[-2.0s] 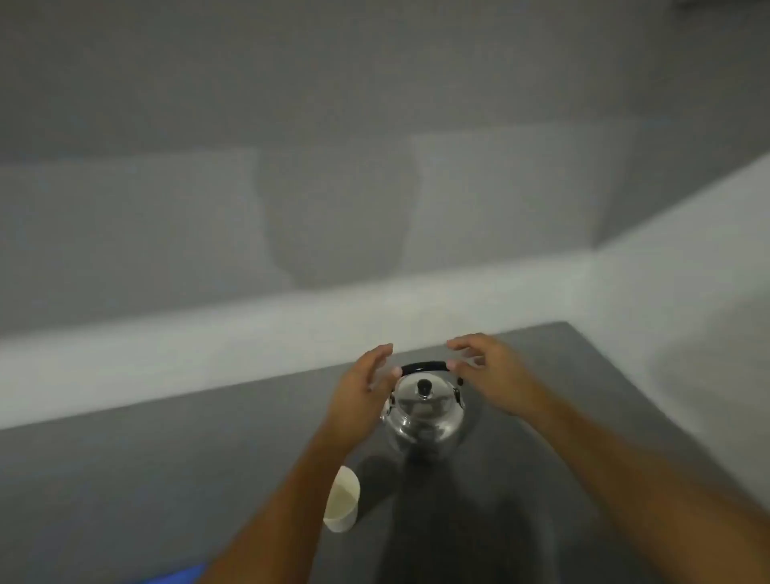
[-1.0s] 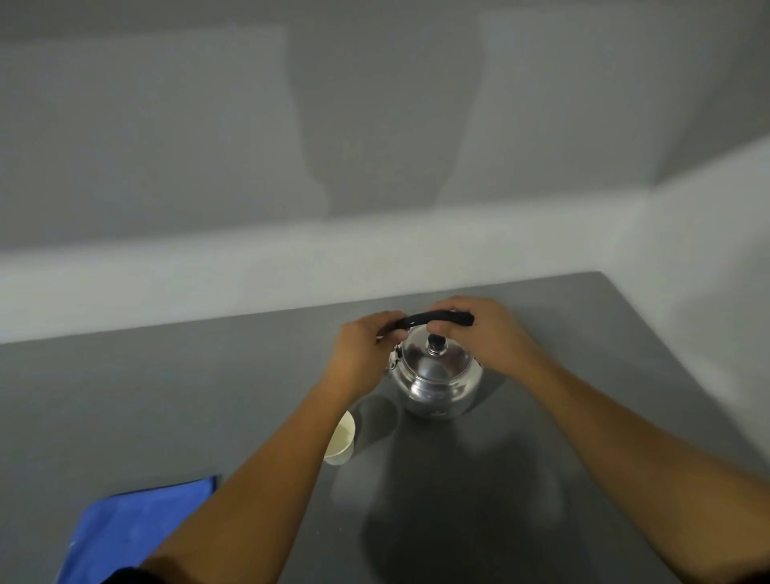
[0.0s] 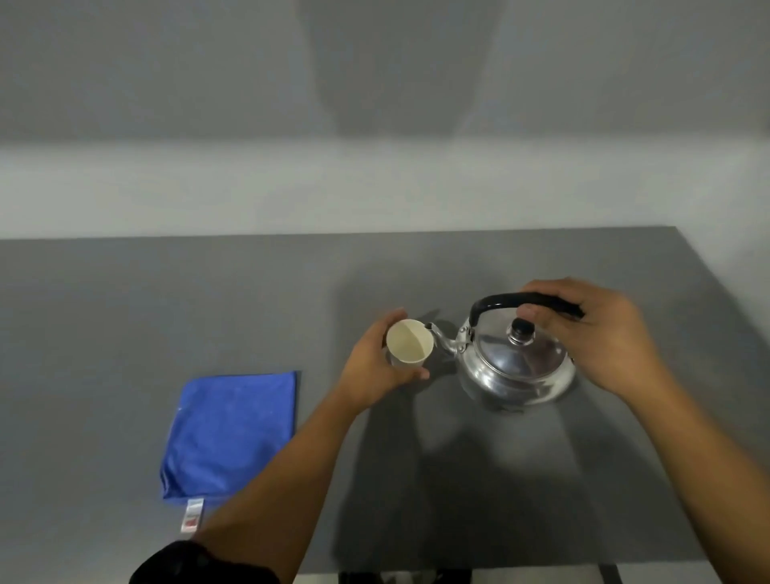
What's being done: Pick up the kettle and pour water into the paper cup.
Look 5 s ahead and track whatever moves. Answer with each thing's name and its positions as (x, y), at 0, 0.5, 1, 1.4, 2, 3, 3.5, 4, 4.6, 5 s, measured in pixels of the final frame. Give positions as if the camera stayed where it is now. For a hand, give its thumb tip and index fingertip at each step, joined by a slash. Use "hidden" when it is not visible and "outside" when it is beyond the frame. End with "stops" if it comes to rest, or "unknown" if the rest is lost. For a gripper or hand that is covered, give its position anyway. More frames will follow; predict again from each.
silver kettle with black handle: (515, 358) (517, 361) (523, 343) (527, 339) (531, 336) (531, 334) (532, 333) (532, 332) (523, 350) (535, 346)
left hand: (427, 378)/(405, 317) (423, 369)/(404, 328) (426, 368)/(406, 327) (427, 366)/(407, 326) (427, 366)/(406, 326) (425, 367)/(405, 326) (427, 368)/(407, 326) (427, 368)/(406, 325) (427, 370)/(407, 325) (422, 331)/(401, 284)
right hand: (522, 312)/(521, 297) (488, 307)/(481, 295) (468, 300)/(461, 283) (471, 297)/(460, 286) (471, 294)/(459, 290) (467, 295)/(458, 292) (468, 291)/(457, 290) (465, 291)/(454, 289) (500, 306)/(491, 295) (523, 305)/(534, 297)

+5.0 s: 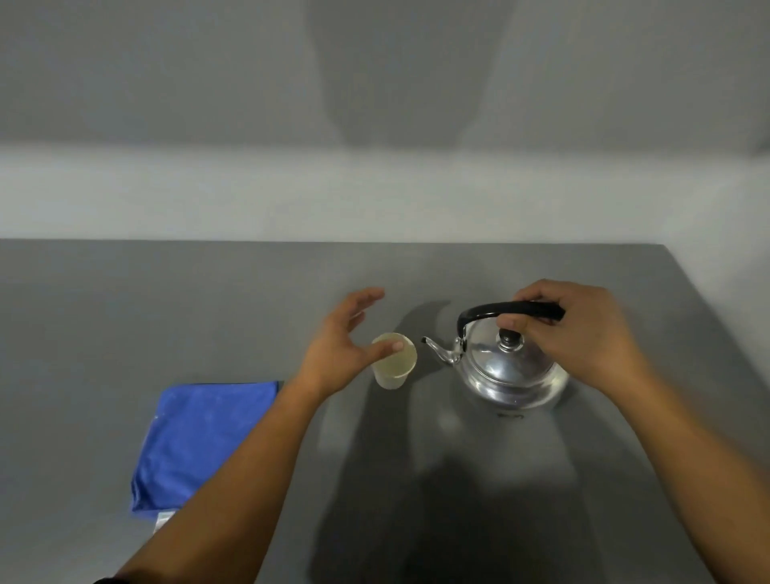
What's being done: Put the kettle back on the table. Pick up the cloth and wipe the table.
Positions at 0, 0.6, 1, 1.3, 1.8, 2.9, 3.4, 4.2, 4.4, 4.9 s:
silver kettle with black handle: (511, 364) (500, 321) (488, 309) (485, 307) (481, 308) stops
folded blue cloth with white tag: (202, 443) (202, 443) (202, 443) (202, 443) (202, 443) (202, 443) (194, 456) (214, 483) (258, 492) (360, 538)
left hand: (401, 344)/(382, 296) (470, 283)/(478, 264) (467, 272)/(476, 260) (463, 273)/(472, 260) (457, 275)/(464, 261) (213, 412)/(215, 395) (168, 449)/(154, 420) (190, 461)/(187, 449) (233, 476)/(219, 437) (323, 530)/(315, 474)
right hand: (500, 321)/(510, 314) (510, 275)/(519, 266) (511, 267)/(507, 256) (507, 267)/(502, 257) (505, 269)/(498, 260) (269, 403)/(279, 388) (251, 435)/(255, 439) (282, 463)/(278, 445) (331, 476)/(313, 445) (417, 537)/(405, 489)

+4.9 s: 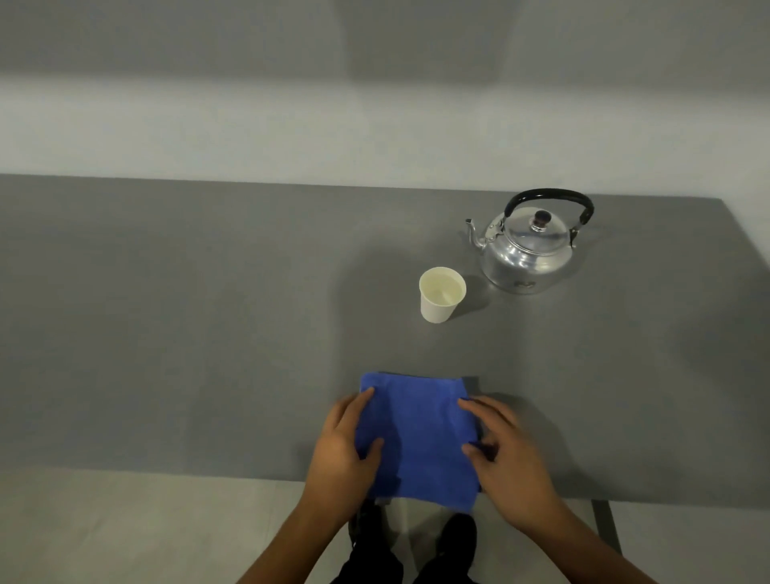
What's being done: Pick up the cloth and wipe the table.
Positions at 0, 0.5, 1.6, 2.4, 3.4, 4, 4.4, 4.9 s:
folded blue cloth with white tag: (419, 438) (431, 440) (384, 430) (323, 388) (356, 338) (325, 300) (317, 322) (365, 269)
left hand: (380, 436)/(372, 388) (464, 446)/(453, 402) (401, 443)/(393, 395) (351, 394)/(340, 354) (394, 348)/(387, 312) (358, 311)/(352, 280) (350, 347)/(354, 313) (400, 284)/(403, 257)
right hand: (466, 448)/(456, 405) (491, 423)/(502, 373) (496, 414)/(498, 369) (484, 375)/(495, 334) (481, 371)/(492, 333) stops

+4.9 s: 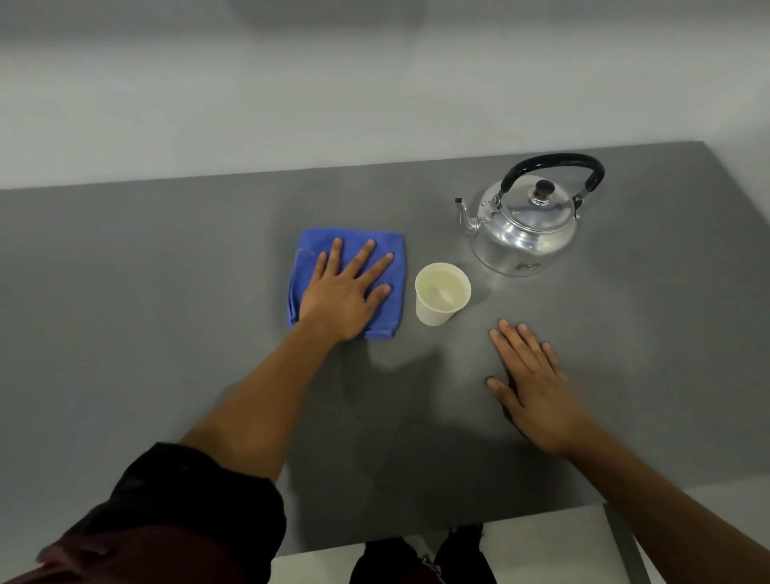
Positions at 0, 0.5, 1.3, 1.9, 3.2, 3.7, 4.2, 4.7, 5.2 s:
folded blue cloth with white tag: (348, 283) (272, 345) (319, 391) (469, 437) (586, 417) (530, 425) (530, 338) (565, 334) (608, 444)
left hand: (386, 286)/(385, 252) (312, 344)/(302, 307) (362, 384)/(341, 339) (458, 421)/(441, 373) (387, 428)/(360, 379) (418, 406)/(400, 360) stops
right hand: (492, 376)/(497, 329) (494, 375)/(498, 328) (500, 374)/(500, 327) (499, 381)/(489, 344) (549, 445)/(538, 386) (498, 465)/(479, 409) (488, 351)/(491, 306) (522, 344)/(526, 300) (577, 486)/(557, 426)

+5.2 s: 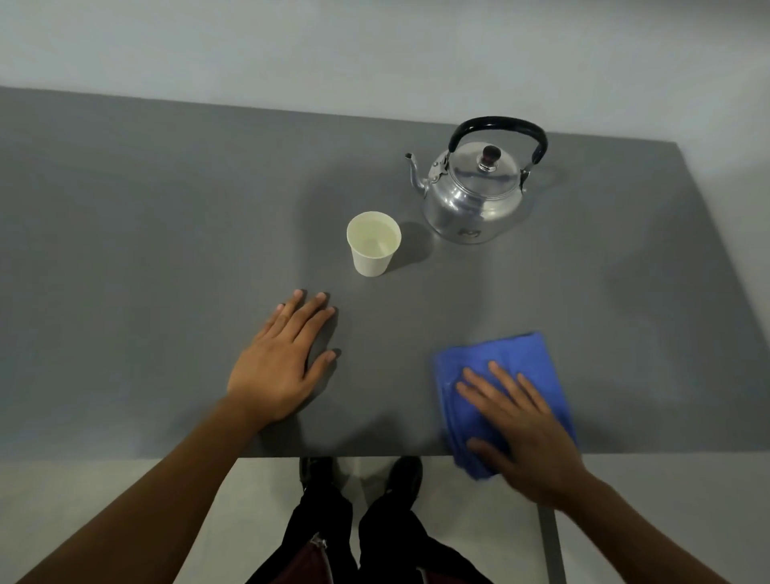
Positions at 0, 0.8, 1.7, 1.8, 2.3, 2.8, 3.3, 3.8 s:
folded blue cloth with white tag: (503, 403) (518, 370) (373, 384) (379, 382) (381, 383) (293, 345) (193, 302) (205, 307)
left hand: (331, 345)/(327, 305) (330, 346)/(326, 304) (319, 343)/(318, 322) (322, 339)/(308, 325) (336, 355)/(329, 352) (246, 327)/(232, 290) (141, 321)/(138, 252) (144, 326)/(154, 262)
right hand: (468, 437)/(462, 383) (478, 382)/(479, 338) (372, 363)/(380, 326) (423, 343)/(437, 318) (420, 350)/(423, 359) (342, 322)/(342, 296) (250, 305)/(237, 243) (254, 315)/(258, 255)

